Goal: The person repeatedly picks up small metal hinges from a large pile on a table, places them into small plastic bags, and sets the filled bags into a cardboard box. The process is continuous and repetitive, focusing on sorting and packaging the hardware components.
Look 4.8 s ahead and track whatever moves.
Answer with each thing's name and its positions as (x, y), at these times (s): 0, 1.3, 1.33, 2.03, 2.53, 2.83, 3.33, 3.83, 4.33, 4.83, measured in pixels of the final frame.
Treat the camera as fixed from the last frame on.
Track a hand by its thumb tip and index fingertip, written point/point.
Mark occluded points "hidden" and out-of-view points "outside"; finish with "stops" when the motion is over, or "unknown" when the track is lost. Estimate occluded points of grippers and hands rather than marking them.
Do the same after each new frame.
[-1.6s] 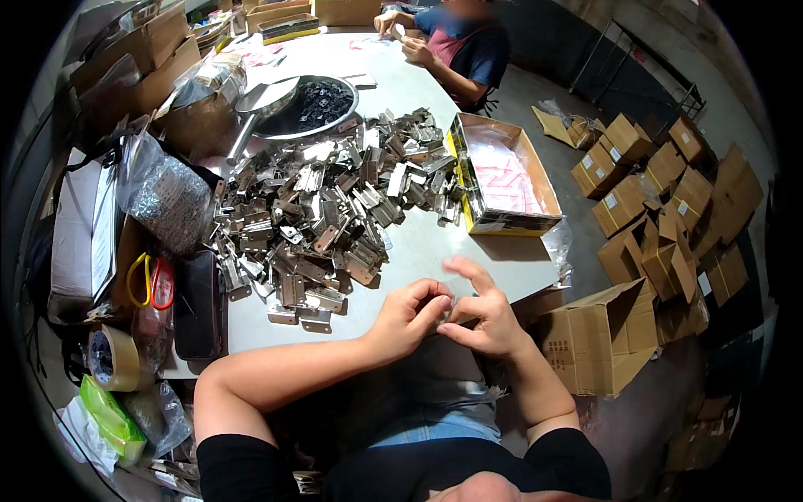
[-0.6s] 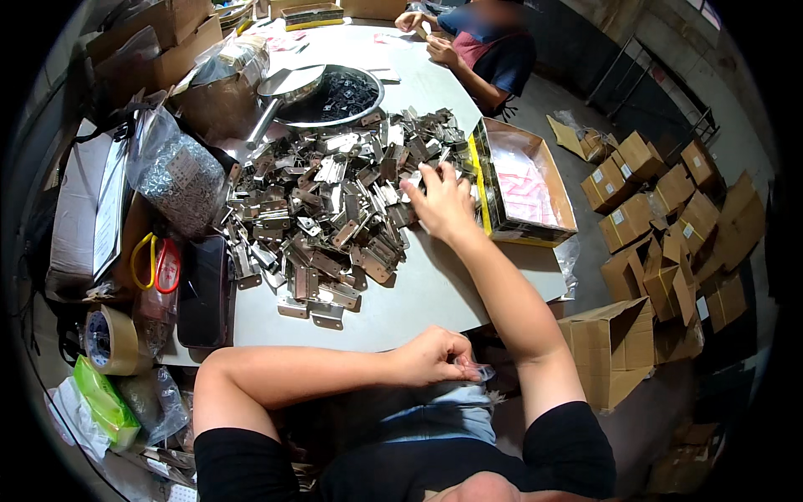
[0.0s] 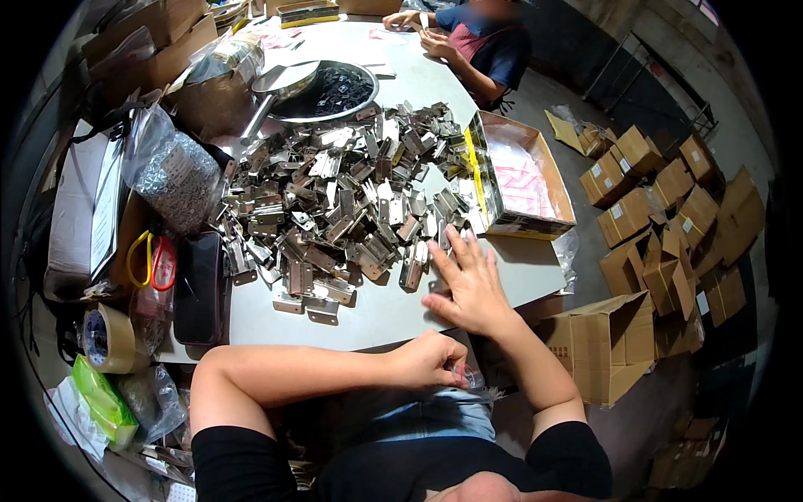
small clear zip bag: (468, 375) (457, 377) (457, 378) (460, 365) (463, 370) (461, 367) (461, 369) (459, 359) (459, 366) (457, 392)
small metal hinge: hidden (473, 284) (466, 287) (472, 345) hidden hidden hidden hidden hidden hidden
small metal hinge: hidden (432, 314) (432, 314) (469, 352) (462, 367) hidden hidden hidden hidden hidden
small metal hinge: hidden (454, 268) (454, 268) (454, 268) (454, 268) (454, 268) (460, 269) (474, 315) hidden hidden
small metal hinge: hidden hidden hidden hidden hidden (429, 283) (429, 283) (429, 283) (429, 283) (450, 315)
left hand: (463, 384)/(453, 376) (454, 397)/(464, 359) (454, 398)/(465, 360) (458, 389)/(473, 353) (460, 395)/(478, 367) (458, 392)/(475, 361) (457, 395)/(476, 366) (467, 388)/(477, 352) (465, 392)/(475, 362) (453, 418)/(472, 395)
right hand: (423, 298)/(433, 245) (480, 297)/(480, 290) (474, 302)/(475, 294) (478, 359)/(479, 350) (469, 300)/(474, 277) (477, 283)/(474, 268) (469, 268)/(458, 254) (488, 312)/(477, 303) (458, 328)/(453, 313) (469, 322)/(452, 314)

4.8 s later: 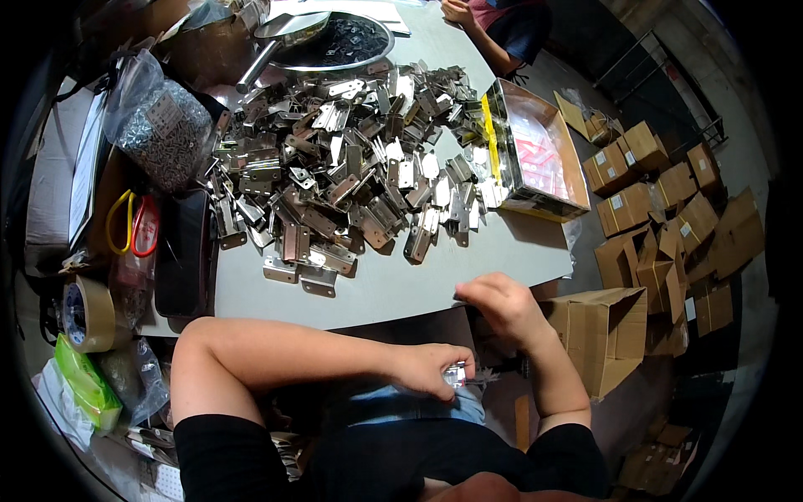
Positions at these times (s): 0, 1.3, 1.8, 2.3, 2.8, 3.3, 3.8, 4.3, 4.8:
small clear zip bag: (455, 374) (459, 359) (458, 350) (459, 358) (459, 356) (457, 355) (456, 338) (457, 336) (458, 329)
small metal hinge: hidden (462, 279) (463, 346) hidden hidden hidden hidden hidden hidden
small metal hinge: (417, 245) (417, 245) (417, 245) (420, 240) (466, 271) (463, 268) (465, 272) (478, 282) (477, 299)
small metal hinge: hidden hidden hidden hidden (474, 213) (485, 244) (467, 268) (480, 279) (479, 296)
left hand: (449, 402)/(470, 378) (456, 385)/(469, 350) (469, 375)/(474, 342) (464, 388)/(475, 356) (463, 386)/(473, 357) (462, 386)/(473, 353) (465, 369)/(472, 339) (465, 367)/(472, 336) (470, 359)/(481, 321)
right hand: (474, 301)/(459, 291) (469, 293)/(474, 286) (479, 349)/(474, 337) (424, 258)/(420, 234) (485, 257)/(485, 252) (494, 258)/(498, 254) (473, 285)/(479, 275) (480, 297)/(486, 289) (483, 314)/(490, 303)

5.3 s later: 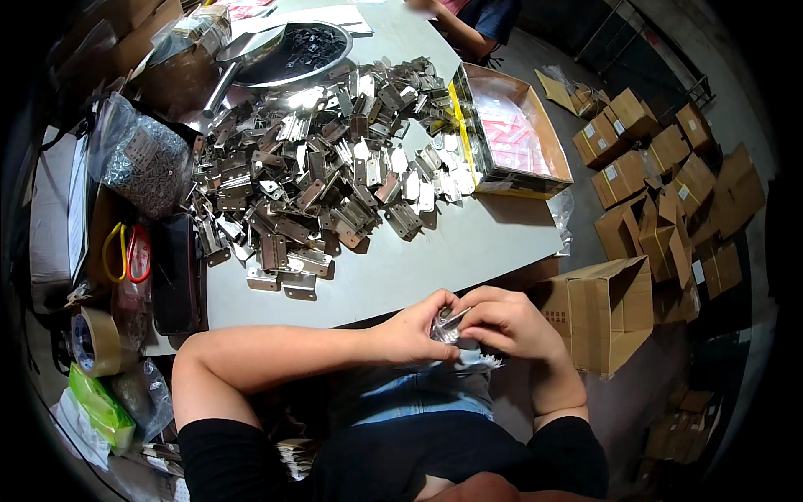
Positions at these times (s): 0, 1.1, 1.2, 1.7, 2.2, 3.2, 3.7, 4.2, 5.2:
small clear zip bag: (445, 328) (432, 264) (434, 262) (440, 258) (451, 273) hidden hidden hidden hidden
small clear zip bag: hidden hidden hidden hidden hidden (504, 131) (507, 124) (448, 280) (448, 310)
left hand: (460, 356)/(462, 315) (444, 279)/(439, 242) (444, 277)/(434, 234) (431, 251)/(434, 246) (430, 257)/(430, 260) (435, 269)/(430, 257) (445, 274)/(438, 263) (448, 274)/(451, 250) (451, 313)/(455, 293)
right hand: (467, 333)/(465, 327) (442, 281)/(443, 269) (445, 277)/(447, 266) (453, 259)/(459, 243) (474, 269)/(484, 266) (511, 133)/(509, 124) (514, 136)/(524, 137) (476, 266)/(476, 256) (455, 344)/(456, 308)

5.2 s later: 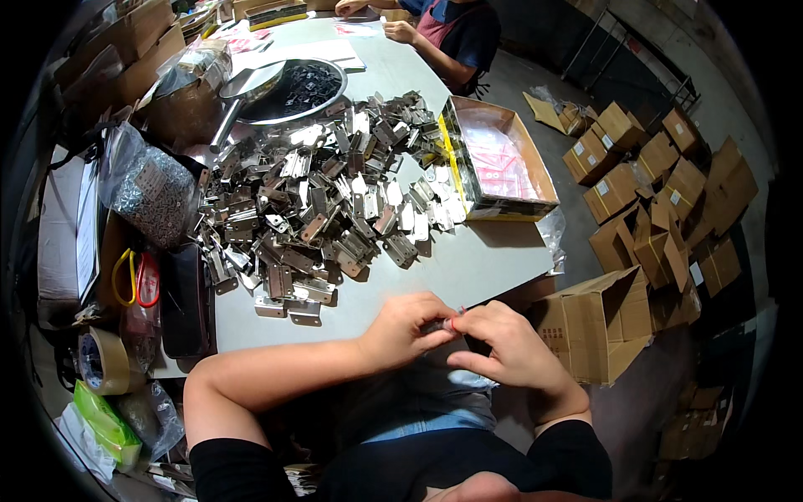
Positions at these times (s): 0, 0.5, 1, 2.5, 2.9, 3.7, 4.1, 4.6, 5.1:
small clear zip bag: (445, 330) (455, 367) (459, 374) (441, 340) stops
small metal hinge: (400, 250) (401, 249) (462, 280) (459, 310) (449, 331) hidden hidden hidden hidden
small metal hinge: hidden hidden (418, 268) (418, 268) (418, 268) (423, 268) (443, 325) hidden hidden
small metal hinge: hidden hidden hidden hidden hidden hidden (414, 217) (409, 229) (441, 275)
left hand: (448, 334)/(452, 315) (455, 380)/(468, 350) (451, 391)/(466, 364) (457, 344)/(467, 320) (463, 362)/(467, 334) (459, 356)/(467, 329) (459, 350)/(461, 329) (459, 357)/(468, 330) (456, 360)/(466, 335)
right hand: (454, 361)/(453, 328) (415, 258)/(418, 247) (450, 293)/(458, 271) (471, 302)/(471, 298) (459, 331)/(450, 319) (436, 262)/(438, 255) (458, 323)/(452, 314) (429, 237)/(417, 225) (454, 279)/(439, 262)

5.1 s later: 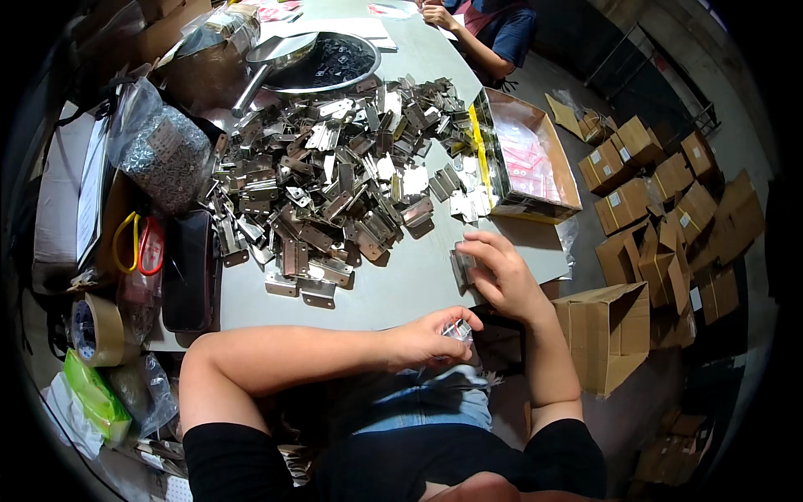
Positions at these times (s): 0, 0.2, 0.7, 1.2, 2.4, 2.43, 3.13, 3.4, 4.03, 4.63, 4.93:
small clear zip bag: (458, 334) (456, 333) (456, 334) (452, 334) (440, 336) (440, 337) (452, 340) (451, 339) (448, 339) (451, 346) (451, 346)
small metal hinge: (462, 267) (461, 259) (478, 260) (484, 276) hidden hidden hidden hidden hidden hidden hidden
small metal hinge: hidden hidden (474, 253) (487, 270) (487, 270) (487, 270) (475, 287) (484, 257) (475, 334) hidden hidden
small metal hinge: hidden hidden hidden (487, 257) (487, 257) (487, 257) (487, 257) (484, 262) (481, 338) hidden hidden
small metal hinge: hidden hidden hidden (468, 239) (468, 239) (468, 239) (468, 239) (468, 239) (468, 239) (469, 236) (458, 266)
left hand: (467, 356)/(478, 331) (466, 356)/(477, 330) (468, 355)/(477, 331) (463, 353)/(474, 329) (460, 360)/(468, 333) (459, 360)/(467, 333) (457, 366)/(472, 335) (457, 364)/(471, 333) (462, 363)/(469, 334) (461, 371)/(469, 342) (459, 373)/(470, 344)
right hand: (472, 273)/(459, 254) (467, 271)/(454, 264) (477, 271)/(480, 261) (482, 287)/(486, 275) (469, 348)/(462, 333) (467, 353)/(458, 338) (479, 284)/(484, 281) (489, 257)/(494, 253) (476, 333)/(475, 322) (485, 247)/(484, 233) (490, 267)/(498, 265)

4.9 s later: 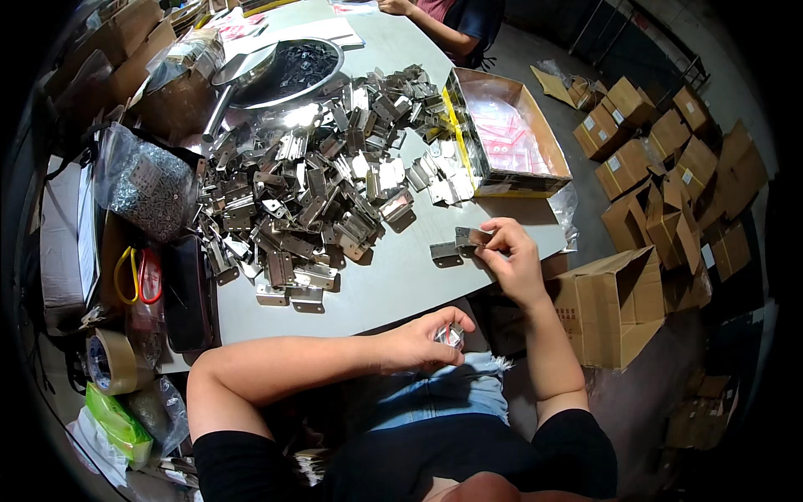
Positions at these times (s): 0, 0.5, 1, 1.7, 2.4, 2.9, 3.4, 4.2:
small clear zip bag: (449, 336) (449, 334) (449, 334) (450, 334) (447, 338) (449, 345) (453, 337) (443, 292)
small metal hinge: (469, 237) (469, 240) (469, 240) (456, 224) (459, 336) (458, 340) (454, 335) hidden
small metal hinge: (482, 238) (500, 232) (499, 235) (470, 223) (461, 333) (461, 338) (458, 333) hidden
left hand: (460, 363)/(469, 333) (462, 358)/(469, 328) (462, 359)/(469, 329) (460, 360)/(469, 330) (461, 363)/(468, 330) (465, 367)/(461, 320) (468, 360)/(467, 311) (453, 308)/(451, 269)
right hand: (483, 251)/(490, 248) (507, 230)/(511, 231) (505, 235)/(505, 227) (482, 224)/(479, 212) (474, 334)/(468, 320) (470, 340)/(470, 328) (466, 329)/(473, 317) (455, 320)/(459, 311)

